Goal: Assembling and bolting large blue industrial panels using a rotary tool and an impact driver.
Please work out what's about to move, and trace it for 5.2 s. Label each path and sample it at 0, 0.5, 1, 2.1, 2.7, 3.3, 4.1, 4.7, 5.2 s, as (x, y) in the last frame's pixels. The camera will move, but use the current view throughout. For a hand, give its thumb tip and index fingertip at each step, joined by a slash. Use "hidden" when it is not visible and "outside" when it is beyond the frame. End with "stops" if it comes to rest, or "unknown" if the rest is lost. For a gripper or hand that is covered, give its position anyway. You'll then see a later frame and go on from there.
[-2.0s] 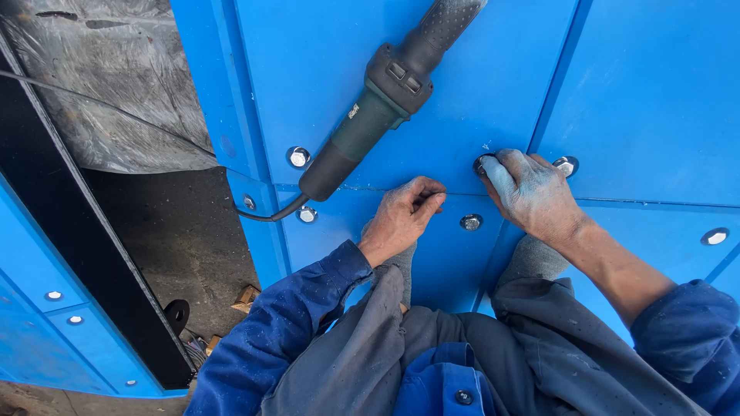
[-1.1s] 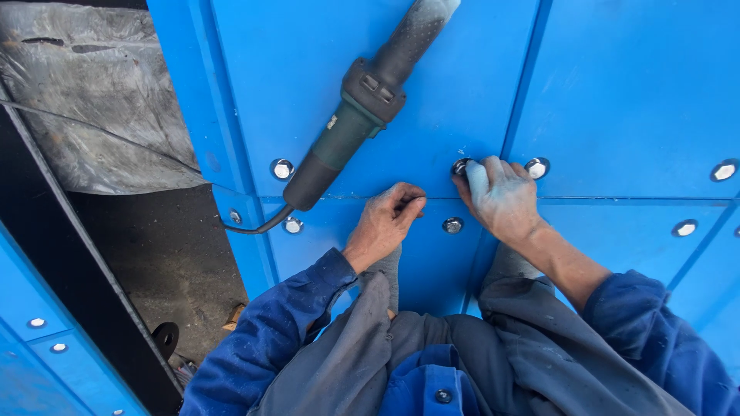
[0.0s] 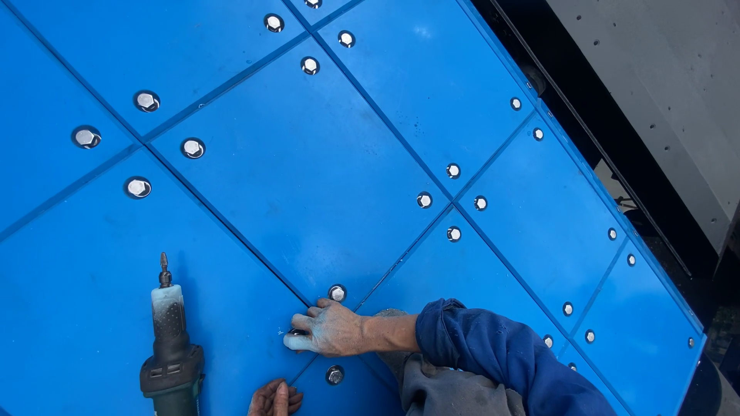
left hand: (281, 385)/(277, 384) (281, 386)/(279, 386) (274, 393)/(278, 382) (273, 389)/(280, 380) (275, 387)/(280, 379) (281, 395)/(281, 393) (277, 395)/(276, 395) (285, 391)/(285, 390) outside
right hand: (304, 343)/(290, 339) (302, 357)/(304, 340) (288, 352)/(285, 340) (290, 348)/(287, 340) (301, 340)/(293, 332) (295, 346)/(295, 337) (318, 337)/(293, 341) (317, 331)/(306, 318) (307, 333)/(316, 318)

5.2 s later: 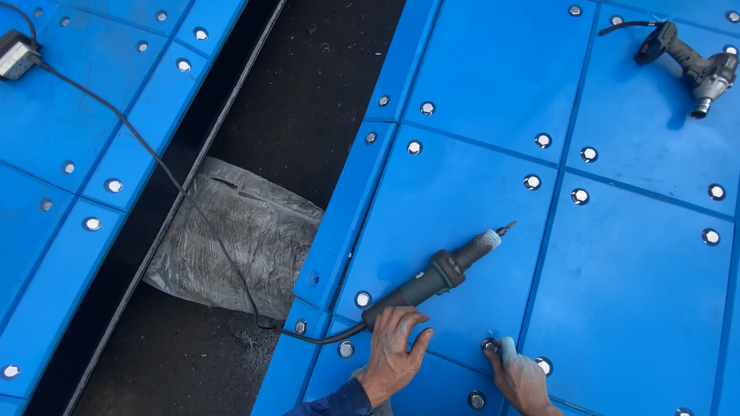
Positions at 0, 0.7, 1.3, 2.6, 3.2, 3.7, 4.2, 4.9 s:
green and black corded die grinder: (436, 277) (439, 240) (489, 234) (501, 206) (504, 202) (476, 205) (485, 209) (488, 212)
left hand: (432, 333)/(426, 326) (415, 293)/(407, 289) (330, 291)/(283, 264) (325, 297)/(290, 276) (325, 301)/(291, 277) (318, 312)/(289, 276) (322, 315)/(291, 277) (325, 317)/(291, 280)
right hand: (489, 352)/(502, 354) (495, 299)/(523, 286) (459, 224)/(462, 237) (467, 192)/(471, 200) (467, 191)/(477, 200) (435, 192)/(451, 198) (450, 197)/(467, 203) (459, 196)/(467, 203)

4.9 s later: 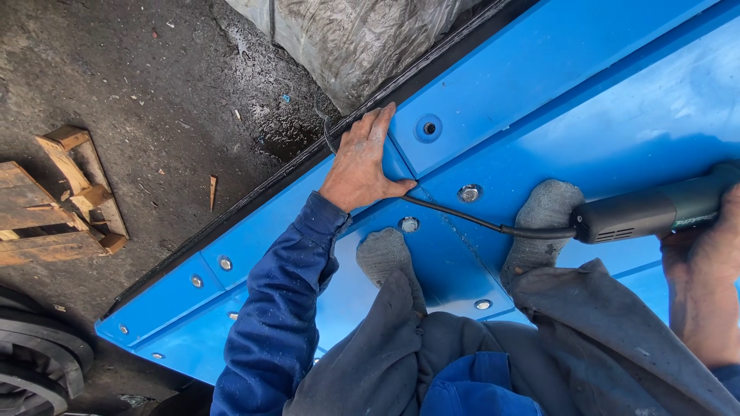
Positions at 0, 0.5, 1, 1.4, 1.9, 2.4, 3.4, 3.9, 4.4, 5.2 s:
green and black corded die grinder: (703, 199) (704, 201) (699, 198) (697, 205) (714, 204) (718, 205) (698, 207) (695, 203) (706, 224) (735, 267)
left hand: (412, 191)/(390, 102) (410, 182)/(386, 102) (410, 150)/(385, 106) (395, 134)/(384, 115) (405, 143)/(384, 116) (408, 135)/(387, 114) (400, 136)/(380, 107) (403, 128)/(383, 99) (415, 122)/(392, 85) (391, 118)/(368, 89)
right hand: (739, 191)/(706, 177) outside/(708, 175) (728, 202)/(697, 185) (720, 198)/(692, 186) outside/(715, 184) outside/(721, 183) (732, 205)/(700, 183) (731, 201)/(694, 181) (724, 217)/(728, 200) outside/(710, 261)

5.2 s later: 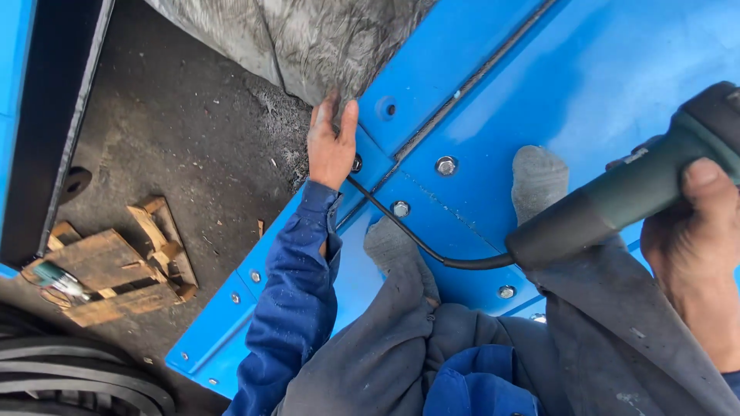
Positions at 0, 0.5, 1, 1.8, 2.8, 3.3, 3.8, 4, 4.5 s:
green and black corded die grinder: (689, 156) (551, 171) (542, 166) (533, 172) (484, 63) (460, 31) (450, 60) (451, 59) outside
left hand: (352, 106)/(335, 91) (350, 119)/(342, 99) (360, 115)/(357, 101) (354, 120)/(358, 108) (364, 121)/(351, 109) (365, 121)/(353, 108) (370, 124)/(358, 113) (369, 124)/(356, 113) (336, 135)/(316, 116)
right hand: (694, 181)/(672, 162) (542, 184)/(565, 143) (542, 181)/(553, 158) (524, 190)/(554, 147) (463, 73)/(495, 59) (439, 40)/(473, 39) (426, 76)/(462, 54) (434, 80)/(467, 49) (423, 4)/outside

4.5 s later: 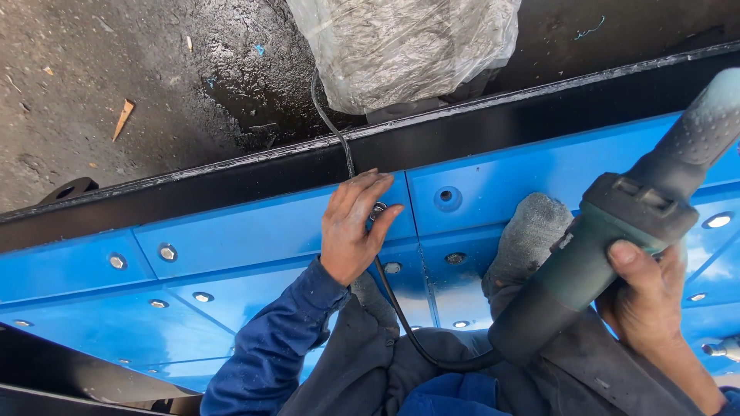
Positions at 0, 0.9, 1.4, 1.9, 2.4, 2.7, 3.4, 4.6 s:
green and black corded die grinder: (619, 231) (407, 309) outside outside outside (423, 362) (421, 350) (425, 338)
left hand: (401, 213)/(392, 182) outside outside outside outside outside outside outside
right hand: (620, 251)/(612, 215) (446, 228)/(439, 154) (466, 321)/(380, 218) (466, 236)/(468, 142) (470, 239)/(471, 152) (475, 231)/(474, 151) (473, 240)/(452, 156) (476, 296)/(404, 217)

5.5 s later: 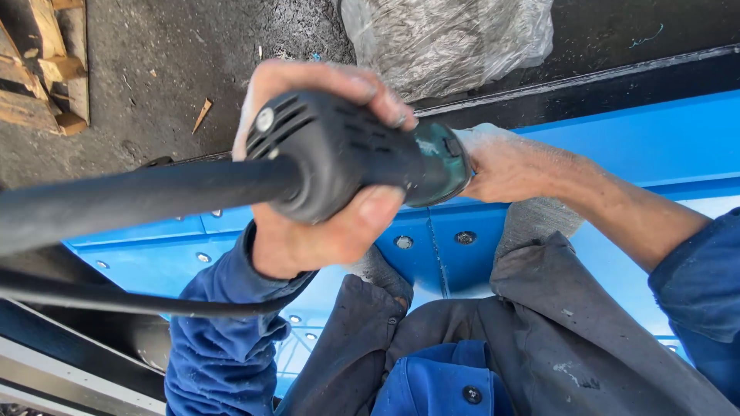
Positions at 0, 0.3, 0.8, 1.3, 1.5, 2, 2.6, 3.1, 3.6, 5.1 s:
green and black corded die grinder: (414, 162) (433, 148) (424, 136) (426, 141) (429, 151) (428, 162) (430, 176) (425, 173) (427, 181) (413, 167)
left hand: (392, 191)/(347, 90) (436, 169)/(391, 78) (458, 181)/(409, 91) (459, 186)/(409, 96) (461, 202)/(414, 104) (466, 199)/(423, 105) (440, 217)/(401, 120) (438, 213)/(394, 121) (442, 223)/(405, 130) (424, 197)/(367, 113)
right hand: (437, 196)/(433, 163) (449, 193)/(446, 169) (457, 194)/(446, 176) (450, 192)/(441, 171) (450, 182)/(441, 163) (434, 199)/(428, 174) (446, 205)/(438, 172) (447, 204)/(444, 170) (445, 200)/(444, 168) (439, 194)/(438, 170)

